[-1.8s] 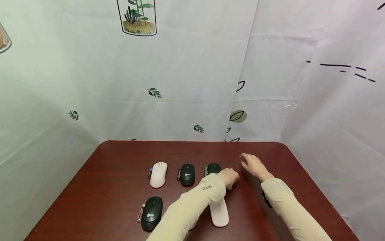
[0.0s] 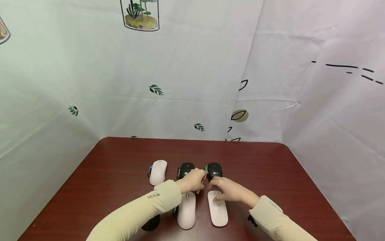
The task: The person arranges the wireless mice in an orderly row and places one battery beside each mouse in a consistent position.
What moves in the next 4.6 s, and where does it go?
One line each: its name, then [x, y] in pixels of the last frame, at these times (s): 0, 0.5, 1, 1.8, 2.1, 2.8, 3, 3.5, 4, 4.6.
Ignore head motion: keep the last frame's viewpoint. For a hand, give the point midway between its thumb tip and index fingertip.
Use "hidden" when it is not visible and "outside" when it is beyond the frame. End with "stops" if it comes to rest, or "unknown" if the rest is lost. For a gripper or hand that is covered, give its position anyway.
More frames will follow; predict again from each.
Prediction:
gold battery: [199, 191] [200, 199] [202, 208] [206, 209] stops
left hand: [201, 187] [203, 197] [203, 205] [207, 202] [206, 202] [190, 189] [173, 178] [145, 166] [140, 158] [142, 155]
right hand: [209, 197] [212, 207] [212, 207] [211, 207] [211, 207] [214, 185] [222, 177] [241, 169] [249, 159] [241, 157]

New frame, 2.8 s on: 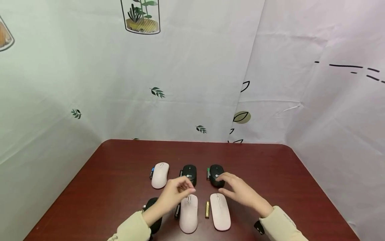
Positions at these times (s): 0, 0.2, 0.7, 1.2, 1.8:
left hand: [191, 192] [174, 180] [147, 168] [142, 160] [144, 157]
right hand: [216, 187] [225, 180] [244, 171] [252, 161] [244, 159]

